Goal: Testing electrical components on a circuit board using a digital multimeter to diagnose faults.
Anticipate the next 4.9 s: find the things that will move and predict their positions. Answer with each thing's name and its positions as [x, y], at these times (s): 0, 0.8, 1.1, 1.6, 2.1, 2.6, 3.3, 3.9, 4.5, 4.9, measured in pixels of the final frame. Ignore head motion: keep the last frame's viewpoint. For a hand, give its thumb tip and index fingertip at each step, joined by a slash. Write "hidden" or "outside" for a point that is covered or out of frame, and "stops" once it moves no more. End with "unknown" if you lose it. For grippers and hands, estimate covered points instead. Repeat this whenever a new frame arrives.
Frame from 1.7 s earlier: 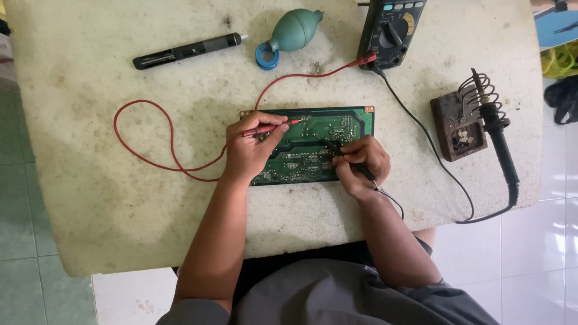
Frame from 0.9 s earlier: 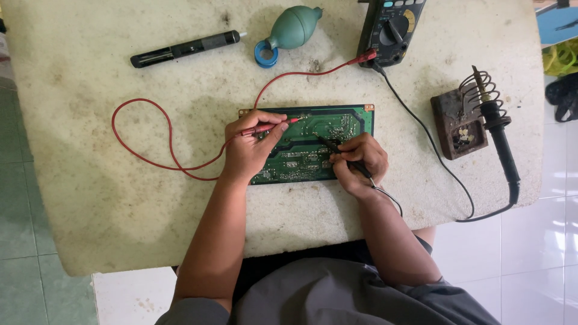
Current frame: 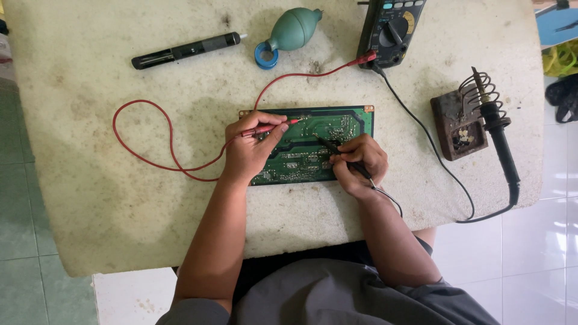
left hand: [289, 124]/[282, 122] [290, 124]/[283, 122] [289, 124]/[282, 122] [290, 124]/[283, 121] [290, 124]/[283, 121] [290, 124]/[283, 122] [286, 137]/[280, 134] stops

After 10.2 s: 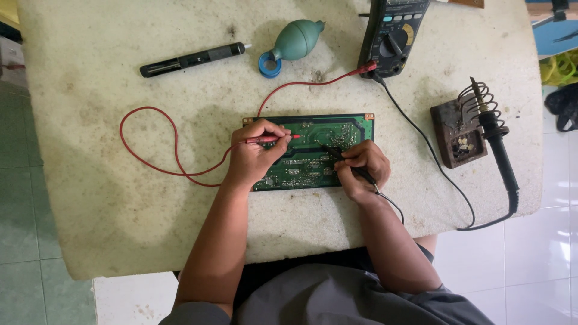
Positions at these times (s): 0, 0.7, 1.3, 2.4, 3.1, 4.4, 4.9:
black multimeter probe: [351, 164] [351, 164] [341, 159] stops
right hand: [343, 159]/[350, 168] [342, 158]/[351, 169] [334, 158]/[341, 163] stops

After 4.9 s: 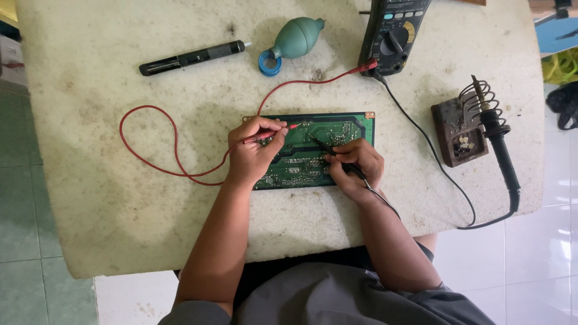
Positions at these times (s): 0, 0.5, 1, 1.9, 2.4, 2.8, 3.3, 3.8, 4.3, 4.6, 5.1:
black multimeter probe: [340, 158] [364, 158] stops
right hand: [333, 157]/[338, 162] [358, 153]/[360, 163] [356, 149]/[362, 161] [353, 150]/[358, 161] stops

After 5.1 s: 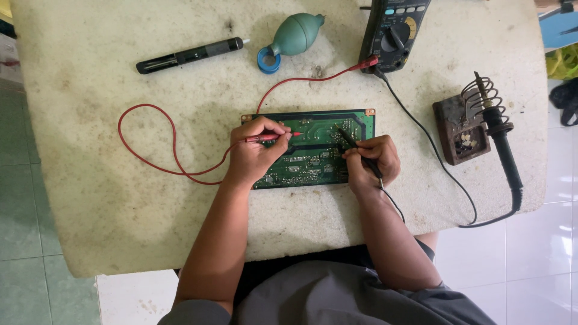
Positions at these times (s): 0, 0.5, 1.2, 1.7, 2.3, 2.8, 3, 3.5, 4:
red multimeter probe: [272, 136] [272, 137] [272, 136] [273, 137] [272, 137] [271, 136] [271, 136] [273, 141] [301, 150]
black multimeter probe: [361, 153] [361, 153] [382, 155] [403, 139] [396, 151] [394, 152] stops
left hand: [293, 135]/[287, 134] [291, 135]/[287, 134] [291, 135]/[287, 133] [289, 136]/[285, 134] [290, 134]/[285, 134] [289, 135]/[284, 134] [290, 134]/[285, 134] [292, 135]/[288, 136] [319, 149]/[315, 147]
right hand: [352, 148]/[359, 159] [354, 147]/[361, 158] [375, 149]/[384, 160] [399, 138]/[410, 142] [388, 149]/[402, 155] [384, 150]/[395, 155] [383, 149]/[395, 156] [381, 148]/[391, 154] [380, 147]/[389, 152]

